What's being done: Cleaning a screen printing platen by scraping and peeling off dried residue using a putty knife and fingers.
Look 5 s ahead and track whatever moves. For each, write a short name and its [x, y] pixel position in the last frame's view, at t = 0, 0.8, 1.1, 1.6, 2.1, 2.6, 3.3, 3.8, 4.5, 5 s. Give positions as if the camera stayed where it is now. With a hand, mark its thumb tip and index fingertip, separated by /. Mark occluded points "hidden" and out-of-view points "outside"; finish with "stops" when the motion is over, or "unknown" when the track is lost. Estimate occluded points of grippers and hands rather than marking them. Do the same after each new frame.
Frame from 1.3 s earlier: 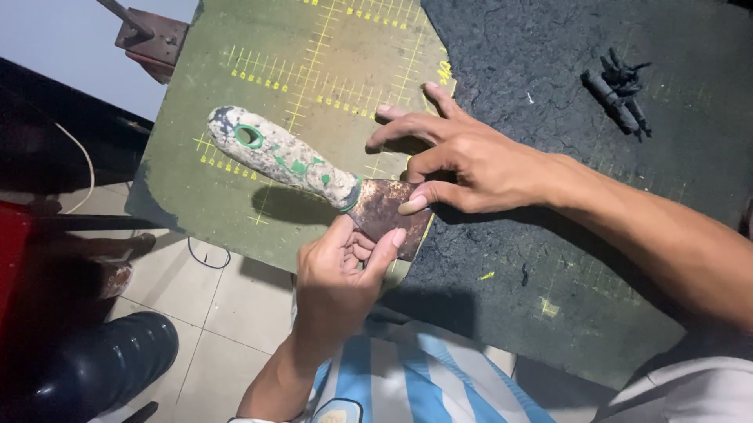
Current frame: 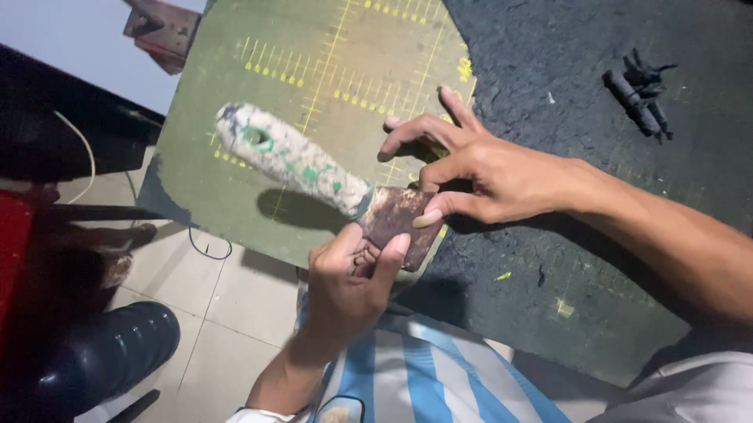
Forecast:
putty knife with worn white and green handle: [331, 182] [349, 182] [342, 178] [354, 177] [357, 186] [347, 182] [353, 192] [350, 184] [339, 185] [342, 191]
left hand: [400, 240]/[365, 269] [417, 250]/[380, 268] [408, 245]/[399, 249] [413, 247]/[378, 270] [415, 254]/[376, 278] [405, 249]/[369, 274] [412, 258]/[377, 278] [412, 251]/[383, 273] [403, 255]/[372, 274] [410, 261]/[377, 280]
right hand: [426, 210]/[447, 212] [434, 221]/[455, 220] [430, 221]/[462, 221] [429, 221]/[463, 217] [434, 225]/[452, 232] [424, 221]/[455, 223] [426, 227]/[437, 237] [428, 223]/[457, 224] [423, 223]/[453, 219] [425, 236]/[450, 229]

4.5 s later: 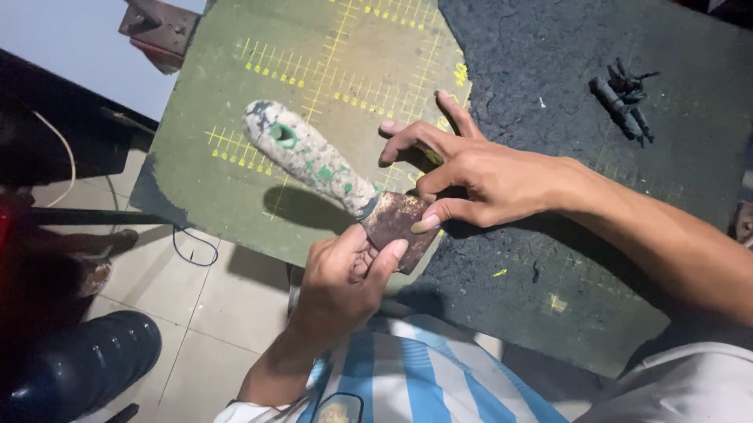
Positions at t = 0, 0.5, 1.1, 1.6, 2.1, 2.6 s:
putty knife with worn white and green handle: [339, 180] [342, 186] [346, 204] [363, 206] [351, 175] [352, 179]
left hand: [401, 249]/[371, 269] [408, 256]/[376, 275] [414, 266]/[370, 290] [401, 257]/[408, 247] [418, 242]/[395, 252] [426, 238]/[396, 264]
right hand: [424, 215]/[451, 214] [425, 228]/[448, 223] [425, 237]/[428, 243] [436, 239]/[438, 221] [427, 220]/[427, 197] [433, 228]/[442, 210]

